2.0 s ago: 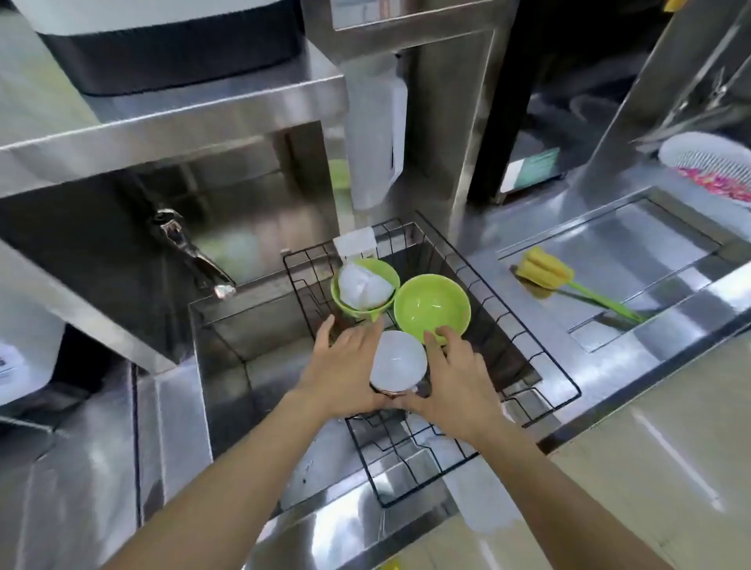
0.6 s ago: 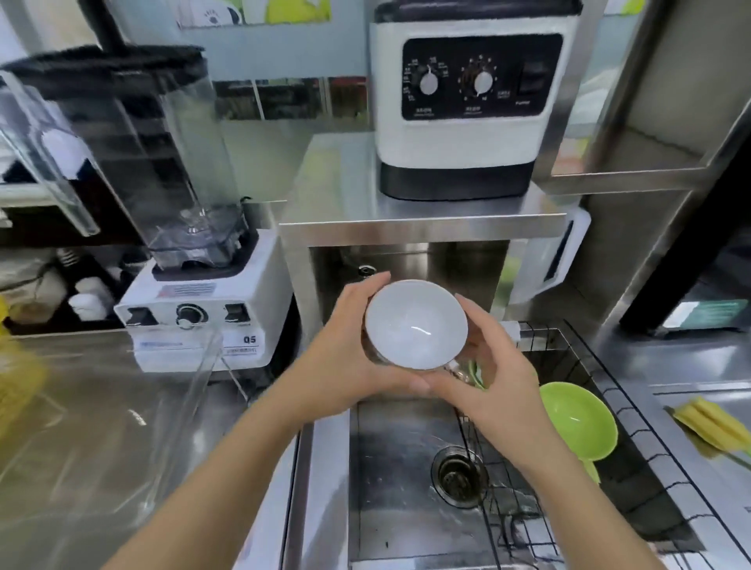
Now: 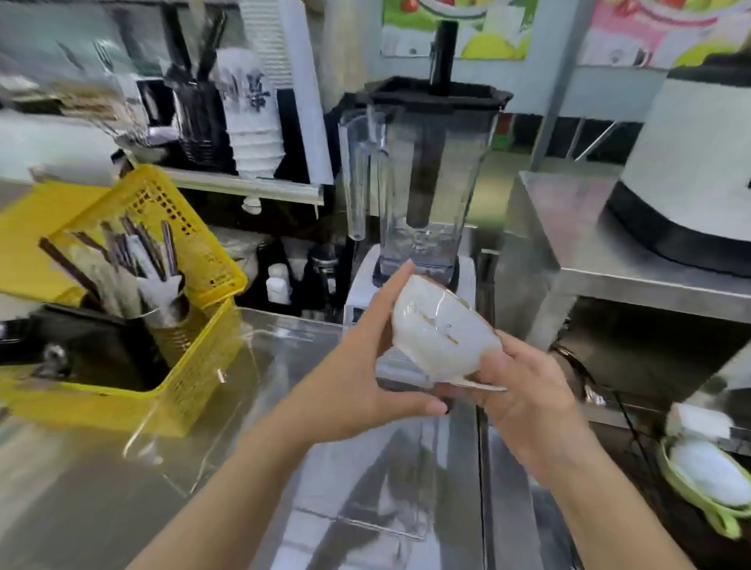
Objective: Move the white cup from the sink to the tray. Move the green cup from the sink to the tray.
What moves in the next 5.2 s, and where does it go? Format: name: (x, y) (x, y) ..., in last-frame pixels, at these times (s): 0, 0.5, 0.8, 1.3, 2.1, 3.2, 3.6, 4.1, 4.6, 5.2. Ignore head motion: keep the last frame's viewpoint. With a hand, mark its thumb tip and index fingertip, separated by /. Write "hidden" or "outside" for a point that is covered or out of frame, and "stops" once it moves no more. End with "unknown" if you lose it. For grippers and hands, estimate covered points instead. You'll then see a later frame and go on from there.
white cup with gold handle: (440, 330) (358, 328) (355, 335) (374, 367) stops
green cup: outside outside outside outside outside outside outside outside (692, 402) (265, 370)
left hand: (449, 411)/(424, 264) (391, 372)/(358, 275) (385, 352)/(353, 306) (401, 366)/(361, 341) (575, 390)/(536, 317) outside outside outside outside/(634, 351) (277, 419)/(228, 341)
right hand: (486, 368)/(442, 333) (378, 328)/(371, 348) (365, 393)/(365, 309) (364, 402)/(386, 368) (546, 391)/(581, 326) outside outside outside (749, 469)/(711, 386) (270, 430)/(285, 330)

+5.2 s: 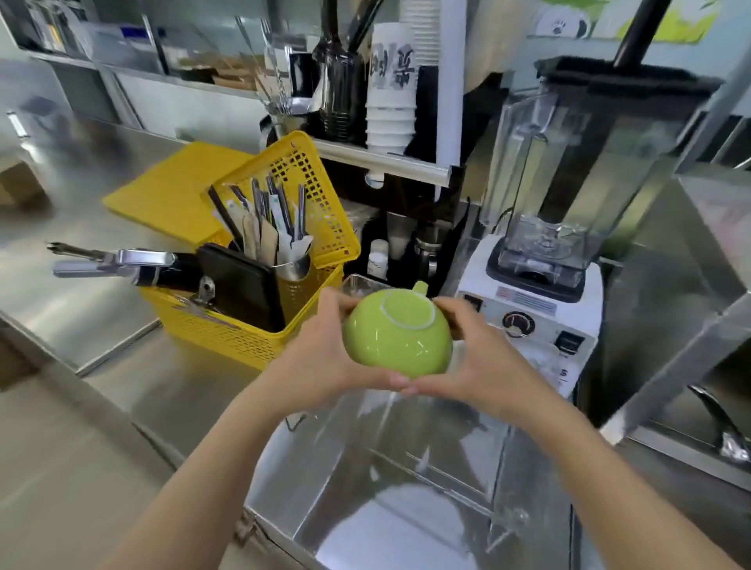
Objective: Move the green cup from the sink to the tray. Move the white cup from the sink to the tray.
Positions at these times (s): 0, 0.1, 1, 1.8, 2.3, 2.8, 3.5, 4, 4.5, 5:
green cup: (398, 335) (371, 336) (338, 366) hidden hidden hidden hidden (341, 376) stops
plain white cup: outside outside outside outside outside outside outside outside (563, 281) (407, 266)
left hand: (410, 382)/(364, 302) (381, 380)/(344, 309) (353, 410)/(366, 309) outside outside outside outside outside (589, 293)/(525, 247) (383, 218)/(385, 209)
right hand: (397, 391)/(416, 301) (368, 388)/(391, 308) (354, 396)/(366, 333) outside outside outside outside outside (581, 330)/(671, 217) (392, 305)/(430, 228)

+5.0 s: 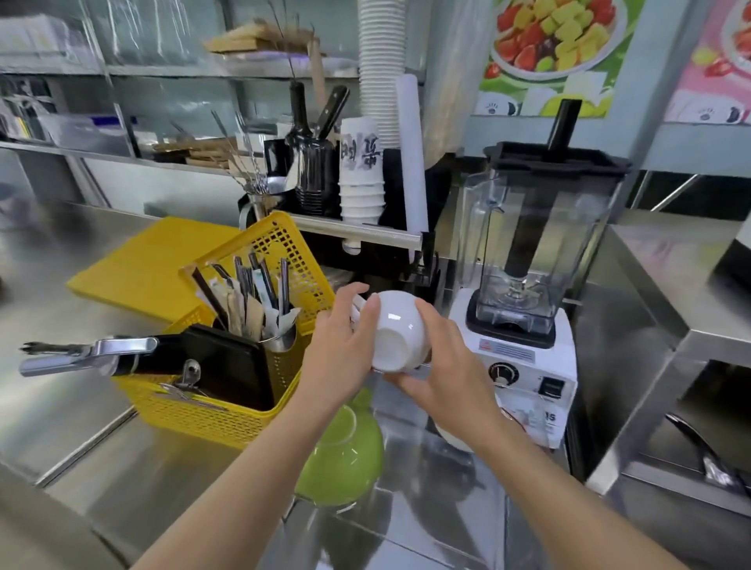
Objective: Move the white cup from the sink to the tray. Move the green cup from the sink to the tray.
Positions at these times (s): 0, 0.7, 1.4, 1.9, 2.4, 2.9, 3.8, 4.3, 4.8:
plain white cup: (395, 331) (368, 364) (368, 375) stops
green cup: outside outside outside outside outside outside outside outside (740, 476)
left hand: (372, 293)/(372, 283) (380, 332)/(351, 338) (378, 345)/(344, 365) (373, 343)/(339, 350) (702, 364)/(654, 328) outside outside outside outside
right hand: (386, 372)/(414, 297) (351, 387)/(369, 345) (370, 397)/(383, 370) (390, 373)/(405, 345) (654, 401)/(654, 381) outside outside outside outside

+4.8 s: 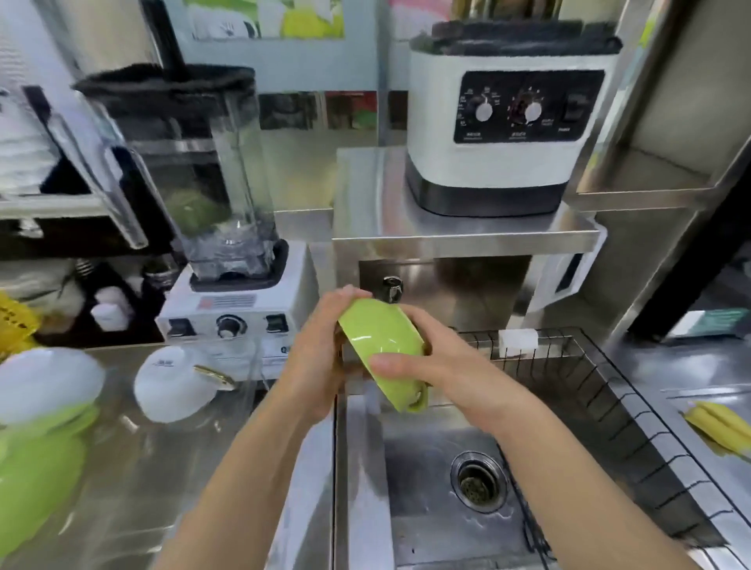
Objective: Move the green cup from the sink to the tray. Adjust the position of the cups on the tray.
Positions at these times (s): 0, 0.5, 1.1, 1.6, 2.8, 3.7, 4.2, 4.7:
white cup with gold handle: (175, 383) (175, 383) (175, 383) (175, 383) (152, 385) (166, 383) (137, 384) (137, 384)
green cup: (385, 350) (201, 363) (129, 452) (148, 458) (149, 476) (149, 476) (149, 479) (135, 485)
left hand: (356, 289)/(380, 304) (190, 310)/(200, 297) (94, 441)/(135, 391) (124, 442)/(144, 390) (85, 369)/(107, 326) (137, 378)/(155, 328) (134, 509)/(163, 397) (36, 477)/(78, 381)
right hand: (369, 368)/(371, 315) (104, 415)/(167, 322) (24, 541)/(115, 383) (25, 558)/(120, 396) (198, 389)/(204, 365) (189, 385)/(217, 340) (219, 456)/(202, 445) (215, 431)/(215, 418)

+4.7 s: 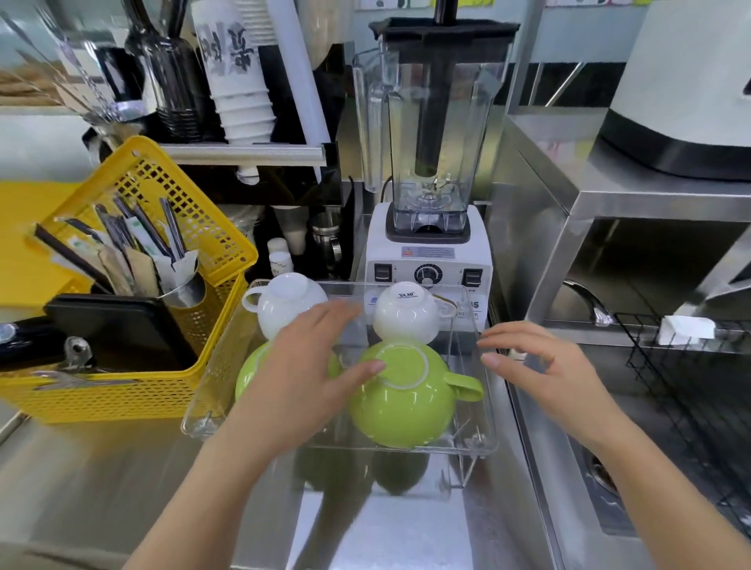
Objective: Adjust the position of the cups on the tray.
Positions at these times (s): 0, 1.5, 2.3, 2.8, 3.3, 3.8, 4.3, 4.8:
green cup: (276, 378) (282, 383) (261, 383) stops
left hand: (388, 365)/(368, 298) (319, 426)/(282, 329) (266, 424)/(264, 322) (264, 422)/(265, 322) (268, 425)/(260, 329) (270, 438)/(268, 337) (270, 438)/(265, 343) (268, 440)/(265, 344)
right hand: (478, 359)/(473, 348) (331, 349)/(334, 337) (311, 377)/(329, 365) (310, 379)/(329, 371) (313, 372)/(329, 365) (324, 364)/(340, 362) (303, 310)/(316, 303) (264, 318)/(289, 280)

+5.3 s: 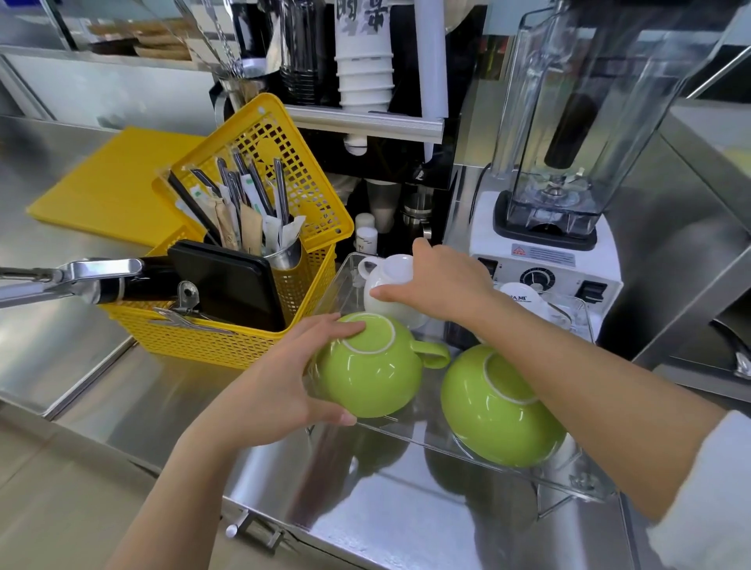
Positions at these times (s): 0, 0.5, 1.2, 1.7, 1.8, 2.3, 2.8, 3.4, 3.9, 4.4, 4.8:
plain white cup: (397, 289) (414, 292) (420, 295) (434, 292) (434, 294) (427, 274) (428, 275) (437, 255) (407, 271) (391, 283) (384, 287)
left hand: (359, 425)/(372, 327) (357, 418)/(370, 332) (366, 338)/(358, 278) (420, 330)/(446, 250) (418, 339)/(446, 259) (417, 312)/(443, 234) (379, 258)/(446, 269) (439, 281)/(436, 198) (406, 300)/(405, 227) (373, 305)/(402, 242) (366, 309)/(398, 243)
right hand: (370, 286)/(413, 258) (389, 290)/(434, 270) (414, 301)/(437, 268) (425, 320)/(440, 271) (425, 321)/(434, 265) (428, 305)/(423, 240) (416, 215)/(402, 224) (462, 202)/(455, 222) (433, 255)/(433, 256) (422, 289)/(428, 294) (414, 298)/(425, 294)

